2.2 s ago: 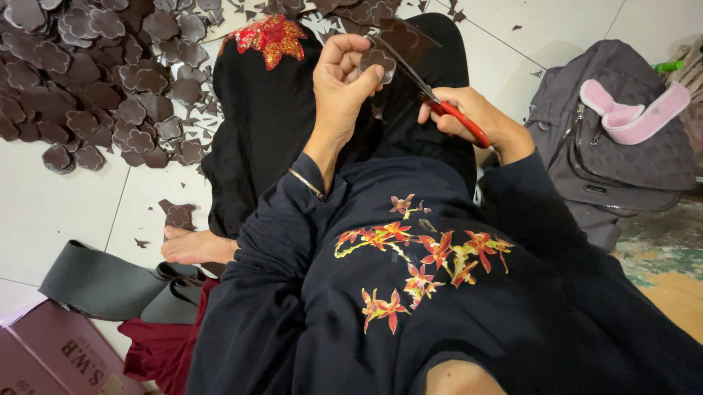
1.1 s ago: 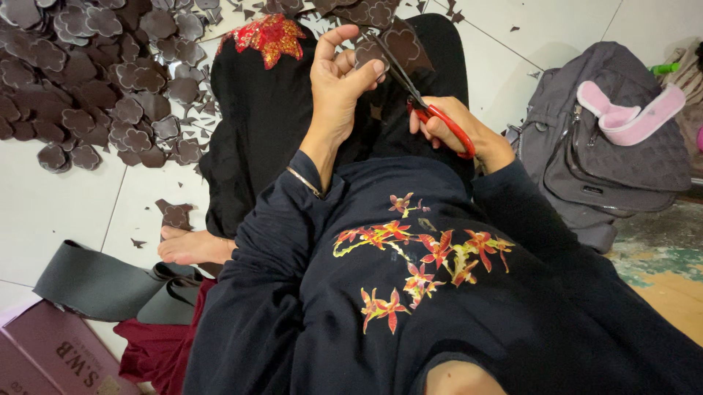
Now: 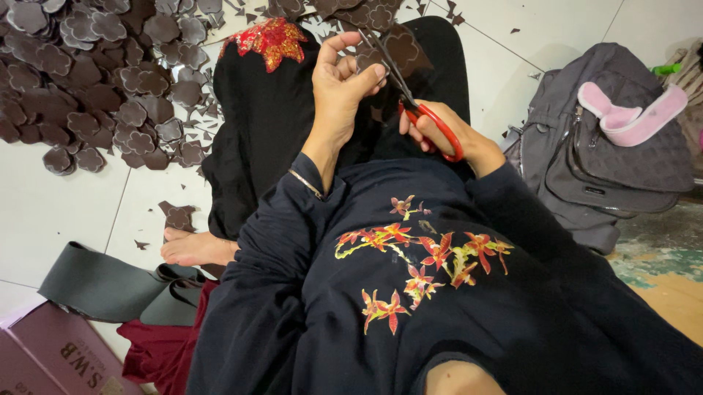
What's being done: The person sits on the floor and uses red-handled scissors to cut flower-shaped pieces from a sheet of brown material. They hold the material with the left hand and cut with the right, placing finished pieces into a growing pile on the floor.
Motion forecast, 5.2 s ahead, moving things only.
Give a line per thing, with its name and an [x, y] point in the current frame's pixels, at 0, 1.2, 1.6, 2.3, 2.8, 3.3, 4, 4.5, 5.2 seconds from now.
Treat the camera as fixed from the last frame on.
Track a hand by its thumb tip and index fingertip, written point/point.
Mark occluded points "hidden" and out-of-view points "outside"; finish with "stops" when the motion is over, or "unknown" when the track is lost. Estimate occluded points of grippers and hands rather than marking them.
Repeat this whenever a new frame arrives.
red-handled scissors: [411, 104] [405, 105] [422, 102] [437, 106] [426, 106] [429, 108] [433, 105] [436, 101] [451, 71]
brown flower-outlined piece: [370, 56] [371, 58] [372, 63] [376, 62] [382, 65] [383, 68] [385, 66] [382, 63] [368, 26]
brown flower-outlined piece with pointed edges: [402, 48] [399, 38] [403, 41] [330, 38] stops
left hand: [378, 68]/[360, 39] [377, 65]/[360, 37] [380, 67]/[363, 36] [382, 69]/[378, 55] [388, 74]/[382, 60] [387, 76]/[381, 64] [387, 74]/[383, 62] [384, 70]/[380, 56] [365, 45]/[360, 14]
right hand: [424, 120]/[409, 132] [411, 123]/[405, 131] [428, 121]/[425, 128] [435, 124]/[424, 125] [426, 130]/[416, 124] [434, 129]/[429, 131] [440, 125]/[441, 132] [440, 115]/[441, 131] [475, 69]/[439, 106]

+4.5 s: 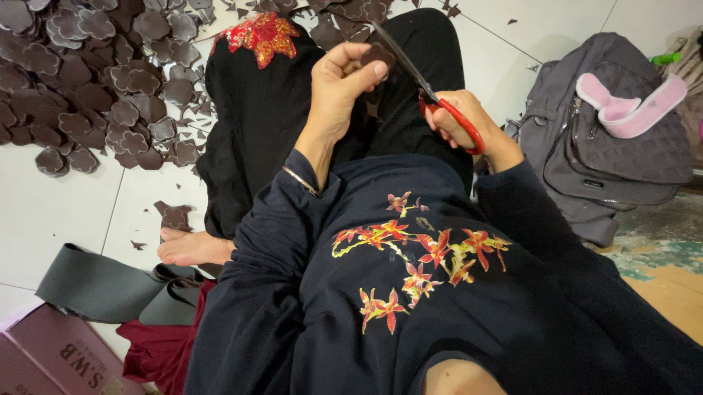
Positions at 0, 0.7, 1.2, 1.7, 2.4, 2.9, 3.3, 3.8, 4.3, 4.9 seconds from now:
red-handled scissors: [433, 97] [447, 66] [449, 65] [450, 62] [445, 66] [492, 49] [474, 62] [452, 66] [424, 101] [425, 106]
brown flower-outlined piece: [378, 58] [363, 20] hidden hidden hidden hidden hidden hidden hidden hidden
brown flower-outlined piece with pointed edges: [326, 34] [326, 34] [326, 34] [345, 20] outside [435, 54] [425, 45] [388, 48] [382, 56] [385, 58]
left hand: [379, 65]/[375, 51] [359, 40]/[355, 8] outside outside [370, 9]/[370, 2] [402, 69]/[408, 64] [407, 71]/[410, 40] [379, 55]/[374, 46] [383, 61]/[375, 50] [394, 63]/[381, 49]
right hand: [437, 111]/[438, 126] [471, 64]/[436, 102] [471, 59]/[437, 98] [459, 63]/[437, 98] [449, 70]/[425, 97] [463, 76]/[447, 87] [426, 88]/[420, 82] [434, 114]/[416, 77] [438, 158]/[394, 112] [460, 159]/[406, 133]

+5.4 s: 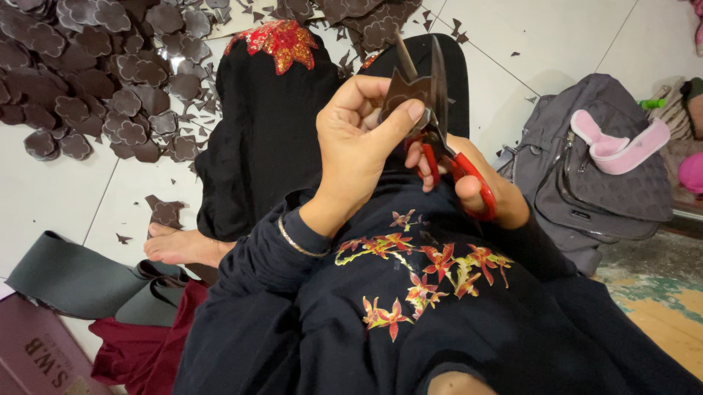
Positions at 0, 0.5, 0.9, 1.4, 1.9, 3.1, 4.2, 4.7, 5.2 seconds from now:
red-handled scissors: [435, 136] [439, 138] [454, 134] [443, 139] [443, 143] [443, 144] [433, 118] stops
brown flower-outlined piece with pointed edges: [406, 99] [401, 99] [389, 96] [397, 103] [399, 105] [400, 104] [374, 123] [374, 123] hidden
left hand: [412, 104]/[402, 93] [409, 107]/[398, 91] [405, 103]/[394, 76] [416, 114]/[395, 62] [417, 116]/[393, 56] [422, 111]/[400, 53] [436, 26]/outside outside outside
right hand: [479, 186]/[414, 163] [477, 190]/[435, 171] [476, 187]/[421, 139] [469, 196]/[417, 152] [477, 198]/[430, 163] [470, 192]/[435, 172] [427, 27]/outside [386, 53]/outside [528, 123]/outside

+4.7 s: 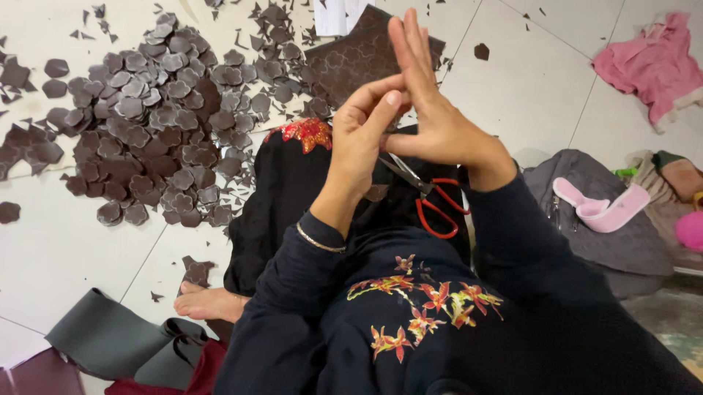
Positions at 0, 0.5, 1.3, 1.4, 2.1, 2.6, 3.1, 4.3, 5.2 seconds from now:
red-handled scissors: [424, 190] [424, 190] [424, 190] [424, 190] [426, 187] [458, 167] [430, 156] [449, 135] [429, 183]
brown flower-outlined piece with pointed edges: [376, 192] hidden hidden hidden hidden [383, 178] [397, 174] [412, 142] [382, 123]
left hand: [393, 96]/[404, 79] [401, 112]/[403, 91] [400, 138]/[406, 125] [398, 143]/[402, 132] [386, 196]/[383, 174] [391, 166]/[393, 154] [408, 170]/[411, 153] [402, 150]/[412, 131] [386, 128]/[379, 121]
right hand: [383, 145]/[395, 27] [469, 181]/[452, 55] [407, 186]/[408, 117] [414, 173]/[422, 120] [433, 212]/[447, 190] [457, 184]/[449, 178] [409, 179]/[416, 171] [423, 148]/[435, 139] [429, 195]/[419, 202]

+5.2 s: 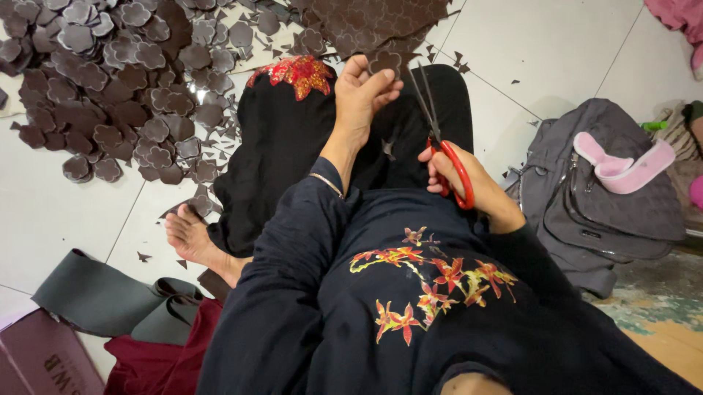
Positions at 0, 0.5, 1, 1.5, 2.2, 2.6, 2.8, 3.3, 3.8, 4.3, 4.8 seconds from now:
red-handled scissors: [436, 138] [429, 140] [434, 130] [436, 129] [441, 132] [441, 132] [441, 132] [440, 133] [452, 129] [447, 135] [446, 136]
brown flower-outlined piece with pointed edges: [384, 65] [383, 68] [404, 84] [405, 81] [409, 84] [409, 85] [408, 85] [408, 85] [403, 83] [411, 91] [411, 93]
left hand: [389, 71]/[381, 63] [387, 77]/[380, 62] [407, 93]/[403, 71] [405, 94]/[406, 73] [408, 97]/[409, 76] [408, 91]/[408, 75] [406, 91]/[408, 75] [405, 92]/[407, 76] [405, 87]/[409, 82] [413, 94]/[409, 94] [413, 96]/[406, 98]
right hand: [436, 154]/[423, 160] [430, 154]/[419, 163] [435, 144]/[420, 150] [441, 146]/[422, 151] [446, 148]/[429, 152] [452, 150]/[433, 157] [452, 149]/[433, 157] [452, 153]/[436, 161] [453, 145]/[439, 147] [449, 156]/[433, 151] [455, 157]/[435, 159]

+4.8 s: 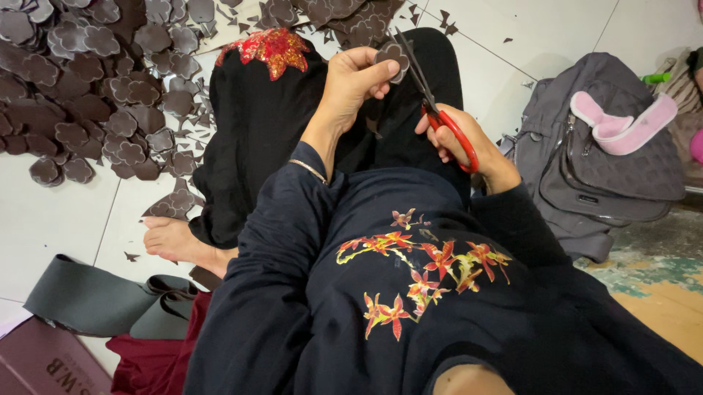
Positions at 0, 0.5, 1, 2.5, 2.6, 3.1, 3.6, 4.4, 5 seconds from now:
red-handled scissors: [432, 108] [431, 106] [432, 106] [445, 104] [445, 104] [451, 109] [451, 111] [447, 103] [430, 107]
brown flower-outlined piece with pointed edges: [392, 61] [395, 63] [392, 62] [392, 61] [393, 62] [395, 67] [395, 70] [380, 54] [379, 58]
left hand: [394, 65]/[388, 68] [395, 66]/[390, 69] [393, 63]/[385, 69] [393, 69]/[395, 47] [394, 69]/[395, 50] [394, 73]/[397, 57] [394, 76]/[397, 61] [379, 54]/[375, 44] [378, 55]/[371, 41]
right hand: [442, 130]/[422, 132] [442, 125]/[421, 131] [437, 124]/[431, 134] [445, 129]/[438, 126] [445, 130]/[439, 128] [454, 131]/[449, 136] [453, 130]/[452, 142] [454, 114]/[435, 127] [430, 121]/[417, 127]

